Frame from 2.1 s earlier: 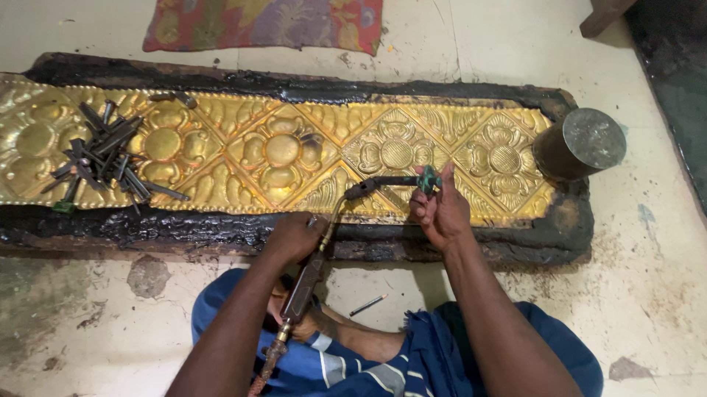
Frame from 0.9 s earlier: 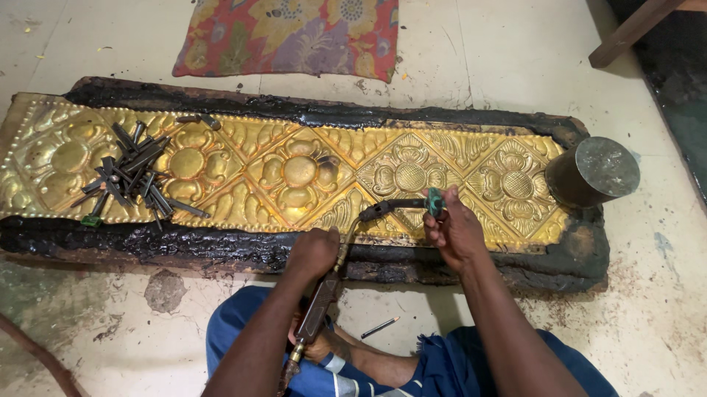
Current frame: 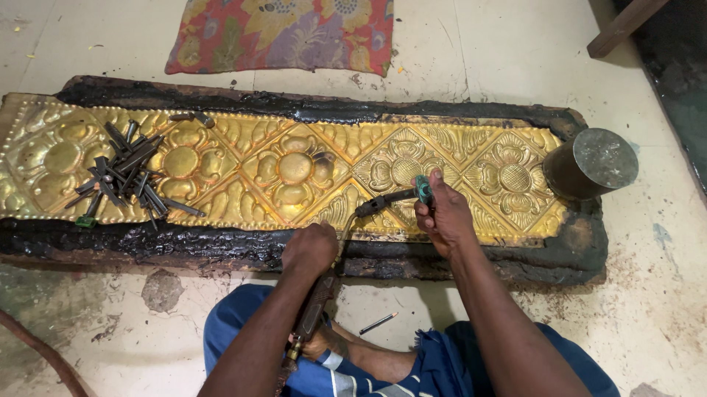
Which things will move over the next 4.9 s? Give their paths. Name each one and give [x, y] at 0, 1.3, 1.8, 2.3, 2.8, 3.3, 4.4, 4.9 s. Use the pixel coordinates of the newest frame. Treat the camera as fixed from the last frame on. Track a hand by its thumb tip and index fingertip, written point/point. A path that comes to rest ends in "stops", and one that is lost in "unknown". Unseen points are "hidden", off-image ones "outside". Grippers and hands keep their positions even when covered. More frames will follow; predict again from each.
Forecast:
gas torch with brown handle and hose: [324, 289] [322, 290] [321, 290] [331, 281] [331, 268] [297, 292] [249, 316] [249, 305]
green and black gas lighter: [413, 193] [427, 194] [430, 214] [401, 319] stops
left hand: [326, 220]/[324, 245] [328, 219]/[323, 241] [326, 220]/[324, 246] [347, 224]/[342, 246] [351, 195]/[344, 207] [318, 224]/[314, 234] [275, 243]/[256, 251] [277, 227]/[260, 242]
right hand: [438, 172]/[414, 185] [465, 177]/[436, 186] [432, 227]/[433, 216] [369, 281]/[364, 265] [336, 266]/[318, 280] [304, 281]/[283, 310] [256, 301]/[238, 326] [256, 287]/[243, 310]

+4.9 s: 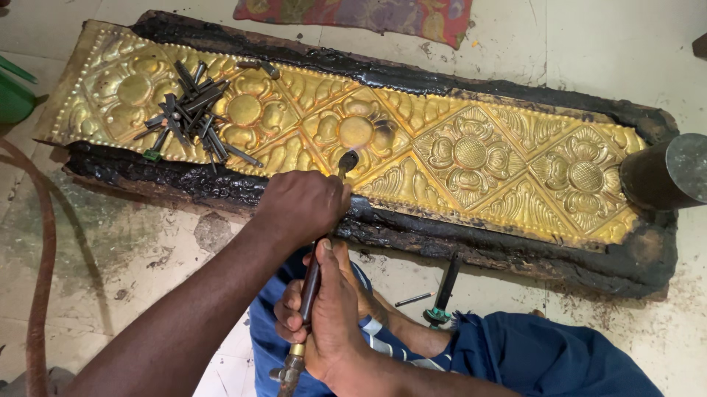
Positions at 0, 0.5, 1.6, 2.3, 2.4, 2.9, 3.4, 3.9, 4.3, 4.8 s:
gas torch with brown handle and hose: [316, 259] [319, 243] [340, 163] [371, 184] [370, 188] [348, 216] [318, 216] [315, 223] [336, 221] [332, 225]
left hand: [350, 187]/[328, 199] [347, 179]/[329, 192] [367, 97]/[333, 105] [318, 209]/[337, 209] [330, 156]/[351, 151] [379, 164]/[385, 166] [349, 153]/[351, 144] [346, 159]/[347, 160] [373, 160]/[373, 152] [373, 166]/[371, 157]
right hand: [328, 243]/[310, 263] [332, 226]/[307, 248] [352, 137]/[335, 166] [389, 163]/[361, 187] [387, 171]/[359, 195] [374, 206]/[334, 247] [449, 175]/[467, 146] [459, 219]/[481, 197] [457, 214]/[479, 196] [452, 213]/[475, 194]

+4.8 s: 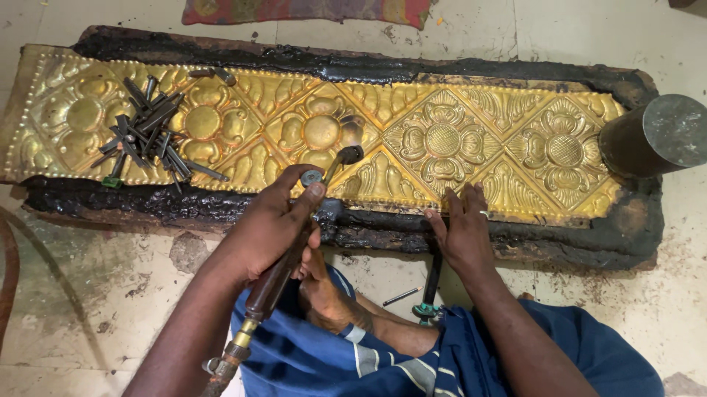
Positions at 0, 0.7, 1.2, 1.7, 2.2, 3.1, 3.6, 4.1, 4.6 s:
gas torch with brown handle and hose: [285, 258] [304, 297] [270, 283] [247, 284] [191, 271] [218, 241] [212, 245] [228, 184] [240, 163]
left hand: [321, 189]/[323, 175] [346, 227]/[349, 211] [308, 206]/[306, 196] [282, 204]/[284, 197] [213, 185]/[220, 181] [240, 166]/[251, 160] [229, 170]/[239, 164] [241, 112]/[247, 112] [256, 94]/[259, 88]
right hand: [428, 213]/[450, 189] [440, 205]/[458, 183] [468, 195]/[484, 175] [406, 205]/[416, 177] [400, 209]/[410, 183] [383, 213]/[391, 184] [391, 211]/[400, 182] stops

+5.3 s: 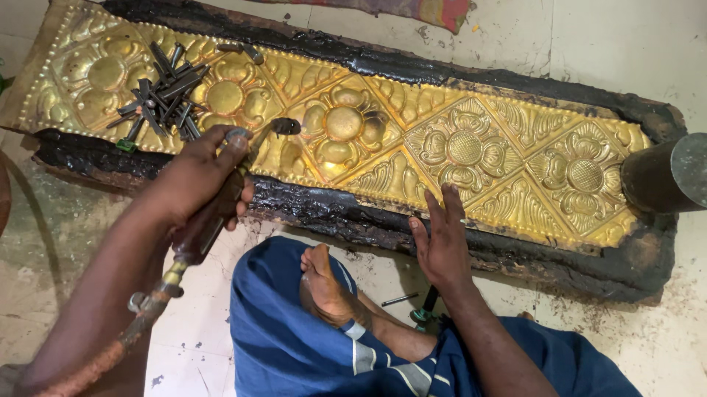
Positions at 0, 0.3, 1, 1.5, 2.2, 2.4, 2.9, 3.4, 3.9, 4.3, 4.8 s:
gas torch with brown handle and hose: [215, 207] [230, 247] [238, 276] [296, 283] [333, 299] [309, 296] [316, 293] [313, 228] [366, 146] [365, 145] [255, 135]
left hand: [243, 139]/[252, 143] [267, 172]/[273, 172] [281, 200]/[281, 191] [343, 217]/[342, 193] [385, 239]/[383, 212] [364, 231]/[360, 208] [371, 228]/[368, 207] [358, 163]/[360, 159] [406, 88]/[399, 81] [404, 88]/[401, 88] [288, 73]/[291, 82]
right hand: [412, 221]/[427, 192] [412, 223]/[428, 194] [413, 225]/[429, 197] [414, 284]/[413, 264] [406, 291]/[404, 270] stops

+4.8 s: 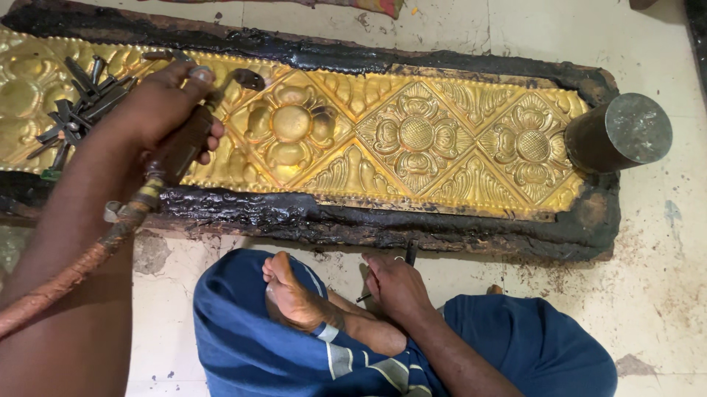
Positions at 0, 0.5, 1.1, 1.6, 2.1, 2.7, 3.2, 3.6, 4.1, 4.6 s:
gas torch with brown handle and hose: [183, 140] [158, 190] [183, 273] [259, 290] [294, 300] [239, 311] [259, 268] [234, 195] [218, 224] [225, 213]
left hand: [208, 71]/[216, 81] [178, 121]/[190, 128] [215, 193]/[225, 191] [309, 215]/[311, 207] [343, 235]/[347, 216] [289, 235]/[291, 217] [302, 198]/[301, 186] [273, 121]/[279, 123] [261, 142]/[265, 143] [268, 134]/[267, 133]
right hand: [371, 276]/[365, 257] [370, 277]/[365, 258] [369, 276]/[365, 258] [367, 275]/[365, 258] [367, 275]/[364, 258] [365, 276]/[363, 259] [365, 275]/[362, 257] [380, 246]/[379, 224] [432, 164]/[451, 139] [423, 170]/[434, 147]

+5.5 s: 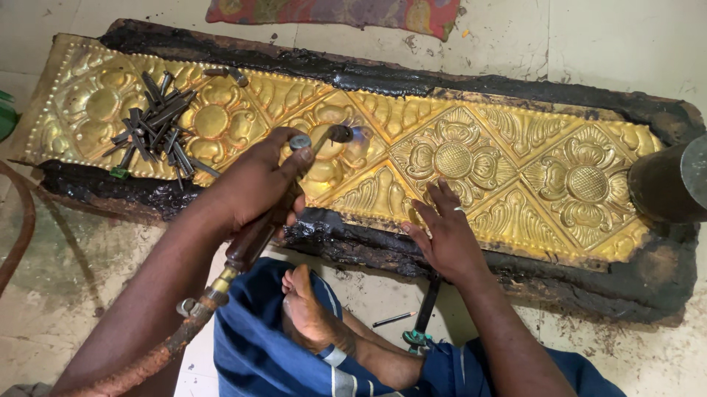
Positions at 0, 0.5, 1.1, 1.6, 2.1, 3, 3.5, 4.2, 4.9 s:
gas torch with brown handle and hose: [266, 221] [314, 186] [226, 165] [218, 181] [180, 243] [202, 292] [217, 188] [212, 312] [182, 298]
left hand: [312, 152]/[308, 144] [358, 117]/[358, 115] [251, 99]/[247, 88] [240, 115]/[246, 123] [218, 167]/[224, 169] [247, 212]/[249, 211] [246, 122]/[251, 118] [261, 234]/[261, 213] [223, 219]/[229, 213]

